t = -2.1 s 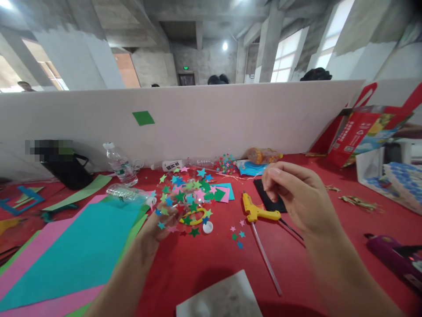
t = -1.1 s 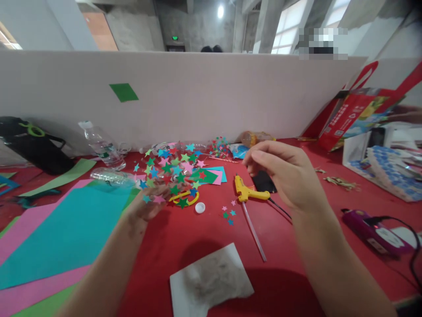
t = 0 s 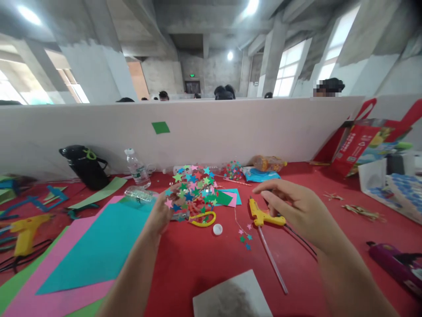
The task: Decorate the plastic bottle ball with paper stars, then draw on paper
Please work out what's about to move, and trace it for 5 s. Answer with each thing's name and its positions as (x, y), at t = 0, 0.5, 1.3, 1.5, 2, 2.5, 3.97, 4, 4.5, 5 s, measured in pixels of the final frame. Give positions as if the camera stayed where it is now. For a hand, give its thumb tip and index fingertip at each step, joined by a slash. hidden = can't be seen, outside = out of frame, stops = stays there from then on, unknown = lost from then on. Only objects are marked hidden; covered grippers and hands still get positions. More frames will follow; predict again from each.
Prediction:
clear plastic bottle ball with paper stars: (193, 191) (192, 180) (194, 183) (196, 183) (197, 181) (198, 199) (205, 189) (205, 189) (200, 192) (201, 188)
yellow hot glue gun with glue stick: (256, 214) (256, 214) (256, 214) (256, 214) (256, 214) (256, 214) (244, 191) (244, 191) (228, 199) (230, 199)
left hand: (183, 203)/(177, 190) (197, 197)/(200, 193) (206, 201)/(207, 194) (207, 202)/(207, 195) (205, 201)/(210, 195) (208, 208)/(212, 205) (221, 199)/(223, 194) (221, 199)/(223, 195) (218, 201)/(219, 201) (222, 199)/(221, 195)
right hand: (264, 192)/(257, 192) (241, 194)/(234, 193) (222, 203)/(216, 202) (222, 202)/(216, 202) (221, 203)/(217, 205) (247, 218)/(243, 216) (231, 202)/(236, 197) (231, 203)/(236, 198) (223, 208)/(228, 206) unknown

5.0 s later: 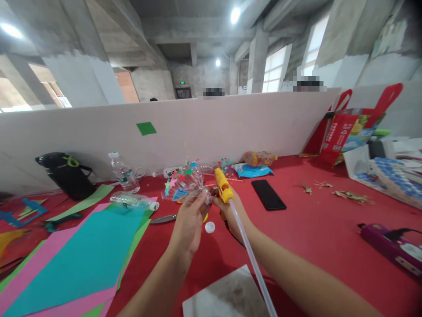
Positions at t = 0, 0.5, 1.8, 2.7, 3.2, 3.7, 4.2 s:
clear plastic bottle ball with paper stars: (186, 183) (190, 192) (178, 176) (196, 187) (197, 188) (194, 188) (193, 189)
yellow hot glue gun with glue stick: (218, 192) (221, 192) (242, 192) (232, 205) (236, 197) (231, 213) (231, 207)
left hand: (208, 193)/(207, 189) (208, 200)/(211, 197) (187, 193)/(194, 185) (213, 204)/(216, 200) (212, 203)/(215, 202) (211, 204)/(216, 201) (214, 205)/(215, 195)

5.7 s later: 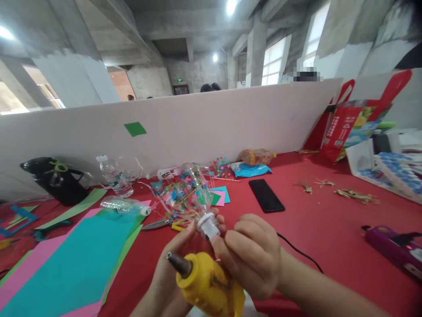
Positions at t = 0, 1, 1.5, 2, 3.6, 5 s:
clear plastic bottle ball with paper stars: (185, 194) (173, 193) (174, 195) (175, 194) (189, 197) (187, 190)
yellow hot glue gun with glue stick: (210, 285) (241, 224) (202, 282) (218, 262) (221, 266) (234, 195)
right hand: (220, 248)/(214, 253) (221, 220)/(220, 219) (219, 255)/(206, 243) (225, 236)/(215, 231) (233, 238)/(221, 235) (218, 203)/(222, 209)

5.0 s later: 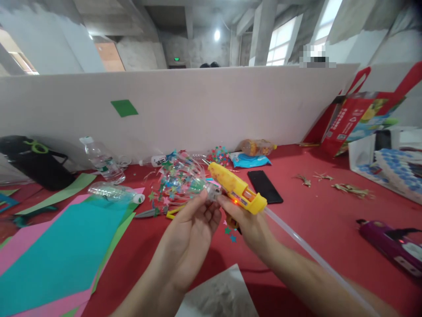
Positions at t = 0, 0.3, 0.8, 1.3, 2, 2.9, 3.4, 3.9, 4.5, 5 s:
clear plastic bottle ball with paper stars: (183, 179) (181, 181) (185, 167) (185, 172) (182, 171) (157, 154) (134, 144) stops
yellow hot glue gun with glue stick: (236, 187) (239, 184) (251, 180) (237, 197) (238, 195) (268, 209) (270, 206) (264, 202) (257, 197) (259, 198)
left hand: (205, 194)/(209, 190) (204, 192)/(208, 189) (200, 189)/(206, 186) (204, 193)/(209, 192) (205, 193)/(209, 190) (178, 182)/(183, 175) (167, 183)/(171, 163) (167, 187)/(172, 158) stops
right hand: (218, 195)/(222, 201) (222, 191)/(223, 197) (224, 197)/(226, 191) (223, 200)/(224, 200) (220, 201)/(225, 199) (235, 214)/(243, 219) (236, 224)/(240, 225) (235, 217)/(238, 227) (232, 213)/(226, 219) (234, 214)/(231, 223)

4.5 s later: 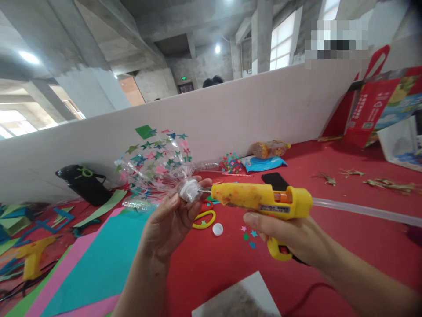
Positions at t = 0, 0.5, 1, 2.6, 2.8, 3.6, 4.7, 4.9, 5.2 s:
clear plastic bottle ball with paper stars: (156, 166) (156, 166) (156, 166) (136, 162) (143, 163) (153, 172) (166, 177) stops
yellow hot glue gun with glue stick: (261, 200) (262, 200) (262, 198) (214, 268) (220, 265) stops
left hand: (183, 195)/(188, 174) (184, 196)/(188, 172) (184, 195)/(188, 173) (162, 187)/(170, 167) (169, 189)/(178, 173) (190, 197)/(192, 175) (199, 207)/(202, 186) (201, 208)/(200, 190) (202, 208)/(202, 191)
right hand: (241, 215)/(236, 221) (242, 216)/(241, 224) (244, 215)/(243, 228) (244, 267)/(228, 265) unknown

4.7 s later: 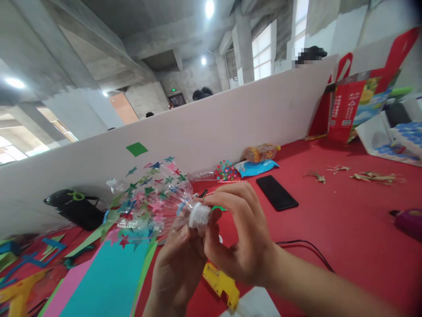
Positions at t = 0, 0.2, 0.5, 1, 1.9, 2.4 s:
clear plastic bottle ball with paper stars: (155, 203) (155, 203) (156, 202) (159, 204) (173, 197) (175, 205)
left hand: (191, 227)/(191, 207) (193, 229)/(189, 212) (194, 227)/(192, 211) (198, 222)/(191, 211) (201, 214)/(201, 207) (202, 215)/(201, 210)
right hand: (212, 224)/(205, 204) (214, 225)/(203, 204) (215, 226)/(203, 206) (214, 220)/(206, 200) (217, 215)/(211, 193) (215, 218)/(213, 197)

